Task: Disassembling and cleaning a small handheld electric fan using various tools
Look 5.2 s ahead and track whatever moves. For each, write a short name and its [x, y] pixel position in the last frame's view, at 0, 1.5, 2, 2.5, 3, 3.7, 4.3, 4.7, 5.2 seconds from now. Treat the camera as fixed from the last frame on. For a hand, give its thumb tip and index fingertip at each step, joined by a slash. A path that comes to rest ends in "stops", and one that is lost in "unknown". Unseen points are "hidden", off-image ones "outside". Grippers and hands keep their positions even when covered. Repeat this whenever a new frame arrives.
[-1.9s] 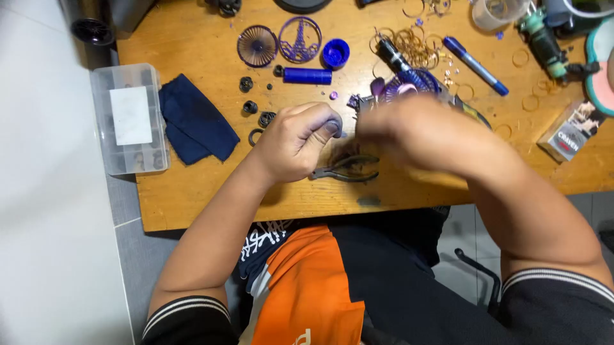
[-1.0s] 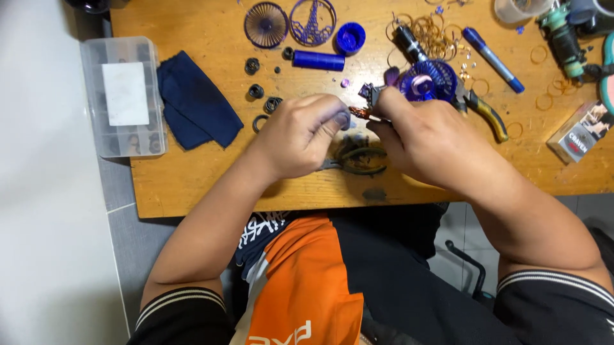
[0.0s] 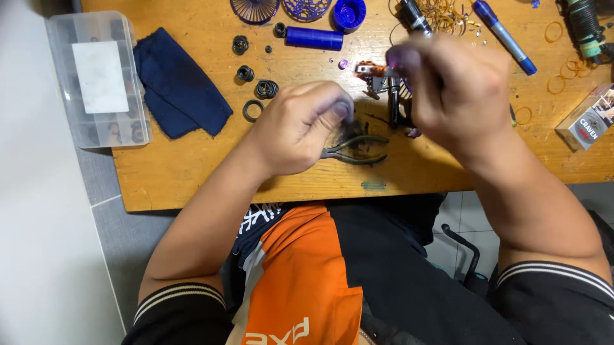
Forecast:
metal tweezers: [386, 71] [351, 170] [350, 175] [349, 181] outside hidden hidden hidden [379, 127]
coil of copper wire: [371, 70] [334, 174] [330, 181] [326, 189] outside hidden hidden hidden [363, 133]
left hand: [342, 106]/[343, 121] [331, 109]/[333, 118] [330, 116]/[336, 121] [318, 106]/[321, 115] [328, 113]/[324, 122] [330, 114]/[327, 121] [333, 120]/[327, 129] [336, 120]/[336, 129] [325, 118]/[326, 122]
right hand: [409, 49]/[395, 54] [365, 172]/[356, 177] [425, 74]/[406, 54] [373, 189]/[370, 186] [425, 9]/[410, 3] [398, 45]/[377, 29] [411, 70]/[421, 72] [415, 57]/[395, 46] [413, 132]/[385, 125]

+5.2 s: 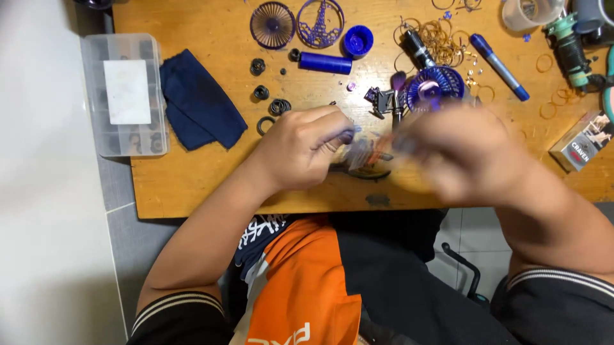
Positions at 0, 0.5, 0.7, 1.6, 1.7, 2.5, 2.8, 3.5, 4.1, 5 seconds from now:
metal tweezers: [391, 146] [422, 83] [435, 55] [442, 52] [443, 51] hidden hidden hidden [444, 57] hidden
coil of copper wire: [376, 150] [402, 77] [413, 44] [384, 157] [409, 42] hidden hidden hidden [429, 43] hidden
left hand: [342, 136]/[343, 139] [345, 135]/[340, 141] [350, 135]/[349, 143] [343, 132]/[342, 141] [356, 141]/[349, 150] [332, 145]/[336, 143] [331, 142]/[341, 138] [340, 143]/[342, 140] [347, 143]/[340, 149] [340, 143]/[340, 143]
right hand: [422, 151]/[397, 144] [395, 163]/[375, 159] [429, 53]/[431, 45] [423, 152]/[407, 149] [434, 48]/[432, 35] [421, 116]/[405, 102] [432, 72]/[413, 62] [411, 113]/[395, 70] [456, 60]/[461, 58] [437, 126]/[431, 136]

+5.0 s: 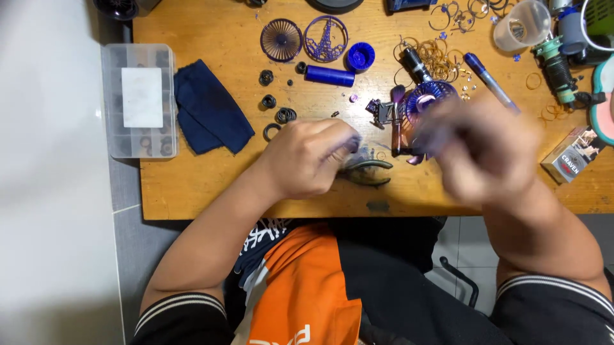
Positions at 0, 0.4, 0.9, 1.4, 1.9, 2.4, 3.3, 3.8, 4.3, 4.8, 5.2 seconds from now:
metal tweezers: hidden hidden hidden hidden [401, 101] [368, 141] [371, 151] [387, 123] [381, 129] [366, 124] [367, 128]
coil of copper wire: hidden hidden hidden [364, 175] [381, 97] hidden hidden [363, 115] [359, 126] [355, 122] hidden
left hand: [345, 147]/[345, 147] [350, 144]/[348, 149] [350, 145]/[348, 148] [347, 142]/[344, 145] [349, 141]/[334, 151] [336, 135]/[337, 138] [356, 133]/[349, 133] [368, 153]/[376, 152] [309, 129]/[310, 89] [361, 140]/[354, 97] [376, 127]/[377, 100]
right hand: [437, 131]/[432, 141] [415, 98]/[401, 91] [455, 97]/[450, 105] [387, 176]/[388, 171] [418, 103]/[413, 97] [374, 137]/[378, 133] [376, 154]/[375, 148] [394, 128]/[399, 119] [391, 130]/[391, 128] [374, 124]/[370, 132] [374, 123]/[379, 134]

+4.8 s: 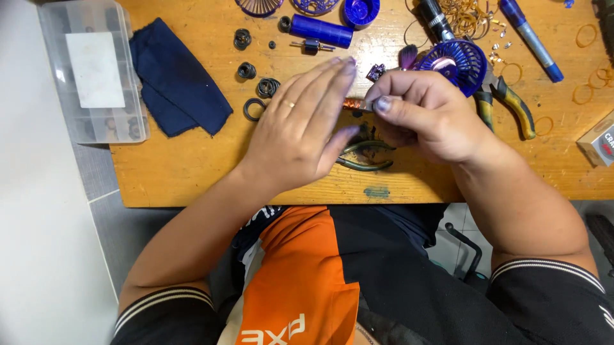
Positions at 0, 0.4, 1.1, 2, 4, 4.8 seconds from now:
metal tweezers: [366, 105] [368, 111] [370, 121] [414, 94] [439, 46] [433, 96]
left hand: [361, 123]/[350, 73] [378, 109]/[382, 74] [369, 104]/[357, 100] [325, 93]/[320, 103] unknown
right hand: [377, 106]/[371, 115] [378, 103]/[382, 116] [382, 111]/[387, 128] [484, 134]/[456, 76] [473, 61]/[466, 56] [426, 144]/[417, 126]

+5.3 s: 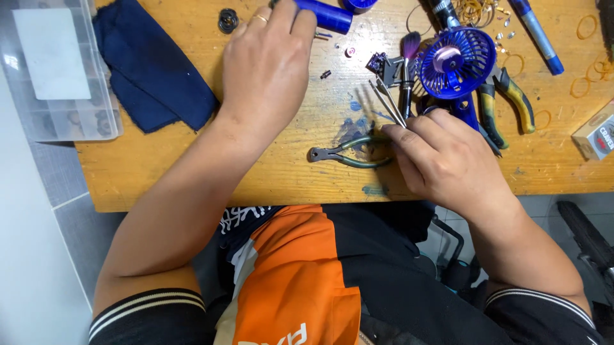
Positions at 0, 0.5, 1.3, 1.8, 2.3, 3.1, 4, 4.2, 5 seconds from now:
metal tweezers: [388, 102] [358, 101] [353, 94] [369, 102] stops
small motor rotor: [315, 35] [335, 54] [329, 64] [335, 72] [337, 80] [333, 112] [353, 91] [356, 78] hidden
navy blue cloth: [153, 70] [153, 70] [153, 70] [153, 70] [153, 70] [153, 70] [153, 70] [153, 70] [334, 168]
left hand: [296, 33]/[301, 32] [328, 61]/[350, 38] [341, 74]/[343, 45] [342, 86]/[339, 57] [339, 98]/[339, 71] [346, 125]/[349, 105] [354, 99]/[363, 75] [353, 90]/[343, 61] [315, 188]/[315, 175]
right hand: [397, 137]/[388, 124] [398, 131]/[384, 110] [369, 92]/[386, 83] unknown

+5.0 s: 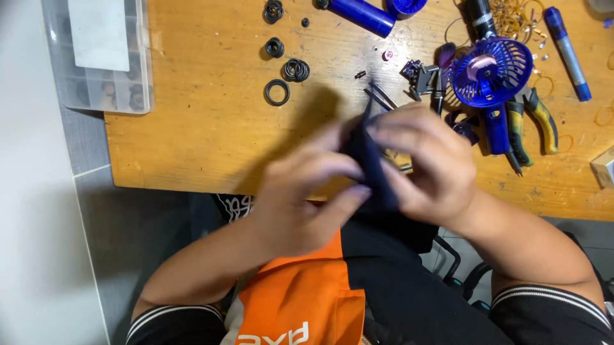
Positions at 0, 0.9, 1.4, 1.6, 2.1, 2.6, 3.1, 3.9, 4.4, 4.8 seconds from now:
navy blue cloth: [369, 163] [178, 75] [167, 90] stops
blue fan body with handle: [489, 76] [489, 76] [530, 58] [525, 48] [405, 40] [312, 20] [333, 50] [376, 66] [394, 60] [400, 65]
dark gray precision screwdriver: [513, 161] [513, 161] [513, 161] [513, 161] [513, 161] [513, 161] [513, 161] [562, 39] [505, 122] [505, 122]
left hand: [349, 180]/[351, 167] [182, 89]/[162, 52] [339, 113]/[347, 105] [393, 104]/[408, 46] [412, 77]/outside outside [349, 14]/[371, 45] [376, 57]/[382, 29] [373, 37]/outside [386, 49]/[402, 8]
right hand: [373, 170]/[375, 132] [421, 126]/[415, 111] [524, 114]/[569, 73] [535, 107]/[549, 64] [433, 86]/[442, 30] [470, 64]/[473, 50] [519, 94]/[528, 93] [581, 51]/[545, 38] [453, 99]/[468, 94] [442, 104]/[466, 91]

